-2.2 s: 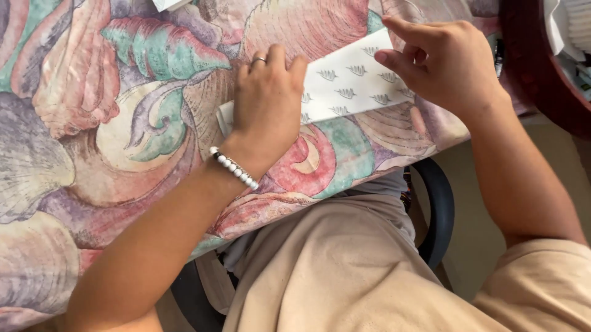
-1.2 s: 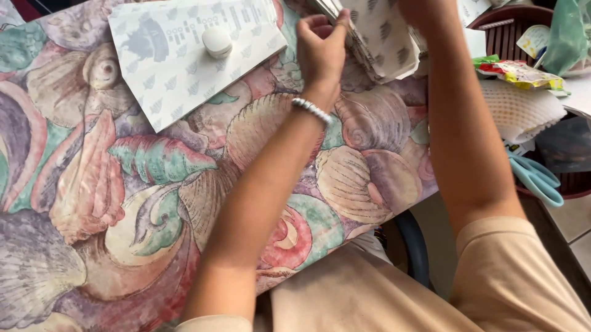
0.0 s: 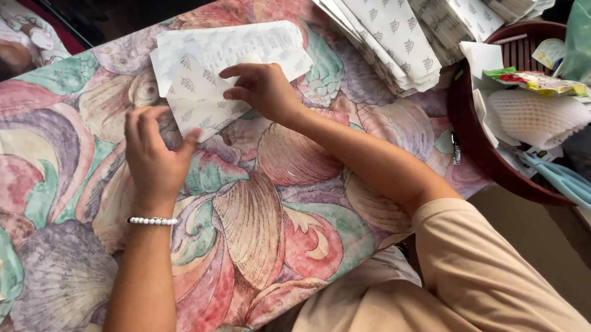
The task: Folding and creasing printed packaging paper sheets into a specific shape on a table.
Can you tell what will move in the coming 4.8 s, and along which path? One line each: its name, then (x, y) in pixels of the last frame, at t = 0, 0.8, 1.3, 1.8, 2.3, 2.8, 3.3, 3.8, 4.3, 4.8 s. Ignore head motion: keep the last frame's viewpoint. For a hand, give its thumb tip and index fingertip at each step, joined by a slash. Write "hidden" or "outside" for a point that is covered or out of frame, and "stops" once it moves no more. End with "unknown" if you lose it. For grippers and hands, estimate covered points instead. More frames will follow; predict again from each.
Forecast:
white leaf-print packaging paper: (222, 78) (223, 74) (221, 75) (220, 77) (221, 79) (206, 94) (214, 114) (169, 126) (197, 120) (208, 124)
left hand: (204, 129)/(169, 108) (214, 134)/(177, 110) (201, 130)/(202, 129) (207, 132)/(165, 109) (191, 125)/(181, 122) (195, 128)/(191, 112) (161, 114)/(159, 108) (105, 162)/(95, 142) (115, 181)/(89, 176) (116, 185)/(121, 179)
right hand: (226, 96)/(220, 77) (220, 110)/(223, 104) (218, 124)/(220, 117) (215, 111)/(218, 108) (215, 103)/(219, 104) (210, 127)/(199, 104) (226, 112)/(216, 98) (261, 109)/(240, 23) (271, 120)/(277, 56) (273, 129)/(283, 60)

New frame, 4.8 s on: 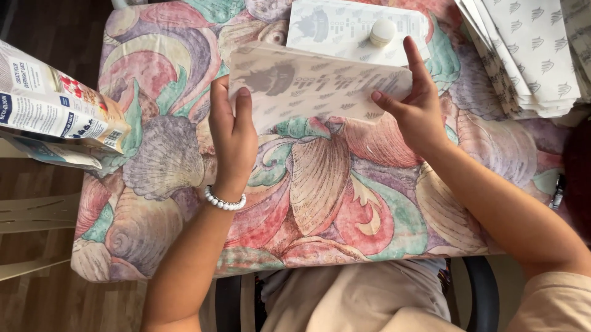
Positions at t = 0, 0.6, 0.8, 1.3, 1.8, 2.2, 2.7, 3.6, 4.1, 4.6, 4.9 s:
white leaf-print packaging paper: (309, 83) (306, 85) (306, 84) (305, 86) (311, 88) (307, 87) (301, 89) (337, 168) (341, 176) stops
left hand: (241, 90)/(244, 89) (240, 90)/(239, 102) (238, 89)/(237, 102) (247, 95)/(250, 92) (250, 100)/(243, 91) (246, 96)/(242, 85) (243, 99)/(245, 108) (266, 158)/(250, 117) (290, 130)/(289, 129) (282, 129)/(285, 130) (288, 128)/(284, 135)
right hand: (374, 99)/(409, 39) (370, 99)/(412, 33) (373, 96)/(408, 36) (376, 98)/(402, 43) (373, 99)/(412, 47) (382, 92)/(418, 35) (336, 55)/(336, 52) (349, 109)/(347, 112) (337, 124)/(337, 124) (344, 128)/(341, 130) (345, 131)/(341, 133)

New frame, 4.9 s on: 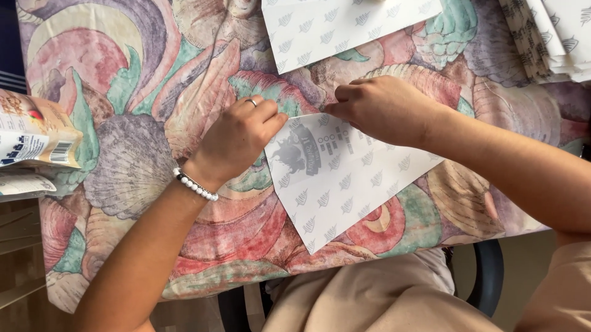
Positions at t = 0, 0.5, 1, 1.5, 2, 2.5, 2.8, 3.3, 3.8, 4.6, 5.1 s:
white leaf-print packaging paper: (344, 171) (341, 171) (339, 169) (346, 167) (344, 168) (344, 169) (345, 168) (351, 165) (351, 167) (353, 160) (351, 165)
left hand: (280, 118)/(275, 125) (281, 120)/(277, 129) (248, 128)/(263, 115) (287, 145)/(301, 115) (281, 149)/(310, 115) (288, 145)/(311, 116) (290, 143)/(322, 114) (310, 141)/(323, 124) (306, 141)/(339, 110) (317, 140)/(347, 107) (307, 139)/(333, 110)
right hand: (348, 114)/(344, 117) (343, 119)/(331, 119) (342, 119)/(327, 120) (400, 94)/(363, 102) (392, 115)/(354, 105) (386, 114)/(343, 105) (388, 114)/(341, 106) (403, 109)/(372, 105) (397, 110)/(360, 105) (429, 114)/(408, 111) (366, 128)/(359, 112)

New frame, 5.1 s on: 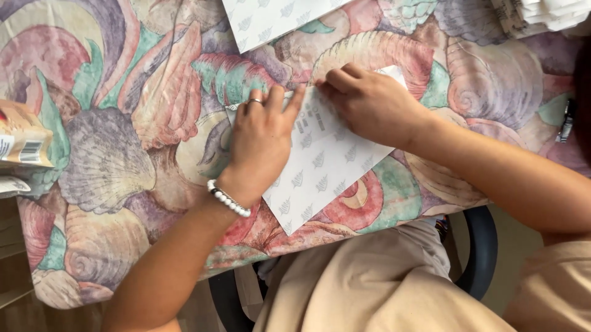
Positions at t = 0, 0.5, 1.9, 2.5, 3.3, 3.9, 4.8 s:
white leaf-print packaging paper: (321, 143) (317, 145) (383, 41) (382, 91) (380, 117) (381, 134) (379, 128)
left hand: (275, 120)/(299, 87) (264, 127)/(288, 92) (347, 12)/(337, 16) (202, 96)/(238, 36) (288, 129)/(293, 120) (300, 170)/(304, 165) (299, 170)/(305, 165)
right hand: (333, 103)/(324, 87) (348, 84)/(339, 74) (446, 80)/outside (443, 57)/outside (344, 196)/(325, 178) (345, 205)/(333, 189) (360, 168)/(351, 161)

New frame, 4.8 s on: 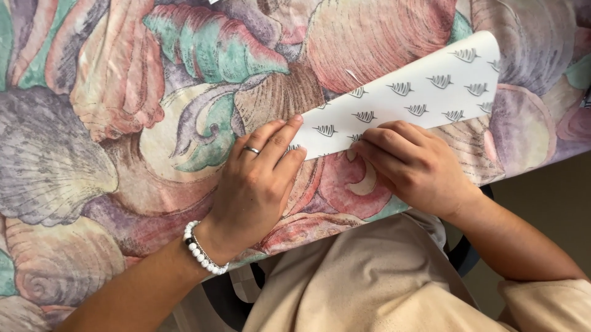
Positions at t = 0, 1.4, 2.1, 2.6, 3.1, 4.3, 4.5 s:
white leaf-print packaging paper: (392, 101) (373, 109) (390, 102) (397, 102) (394, 104) stops
left hand: (296, 158)/(303, 151) (285, 163)/(295, 159) (305, 165)/(316, 153) (289, 160)/(313, 151) (308, 160)/(317, 146) (280, 167)/(331, 151) (273, 165)/(327, 146)
right hand: (368, 150)/(356, 142) (365, 115)/(361, 87) (399, 138)/(386, 133) (420, 131)/(413, 127) (437, 128)/(439, 125) (421, 134)/(410, 129) (420, 131)/(425, 129)

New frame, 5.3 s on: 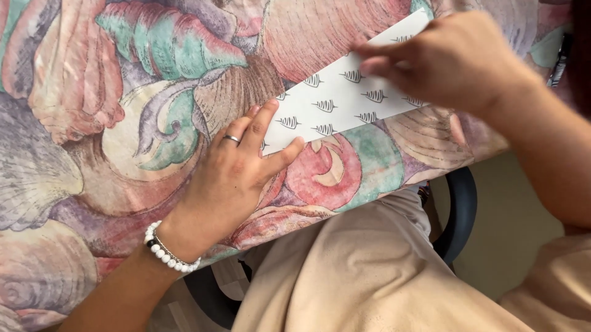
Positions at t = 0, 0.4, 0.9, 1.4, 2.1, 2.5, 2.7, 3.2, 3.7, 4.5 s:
white leaf-print packaging paper: (346, 92) (346, 88) (344, 89) (343, 90) (349, 104) outside outside outside stops
left hand: (250, 162)/(300, 142) (266, 156)/(282, 147) (265, 151)/(282, 140) (258, 143)/(277, 150) (347, 95)/(340, 83) outside outside outside outside outside
right hand: (367, 69)/(360, 44) (380, 99)/(373, 87) (350, 134)/(322, 107) (418, 34)/(422, 16) (470, 69)/(474, 52) outside unknown

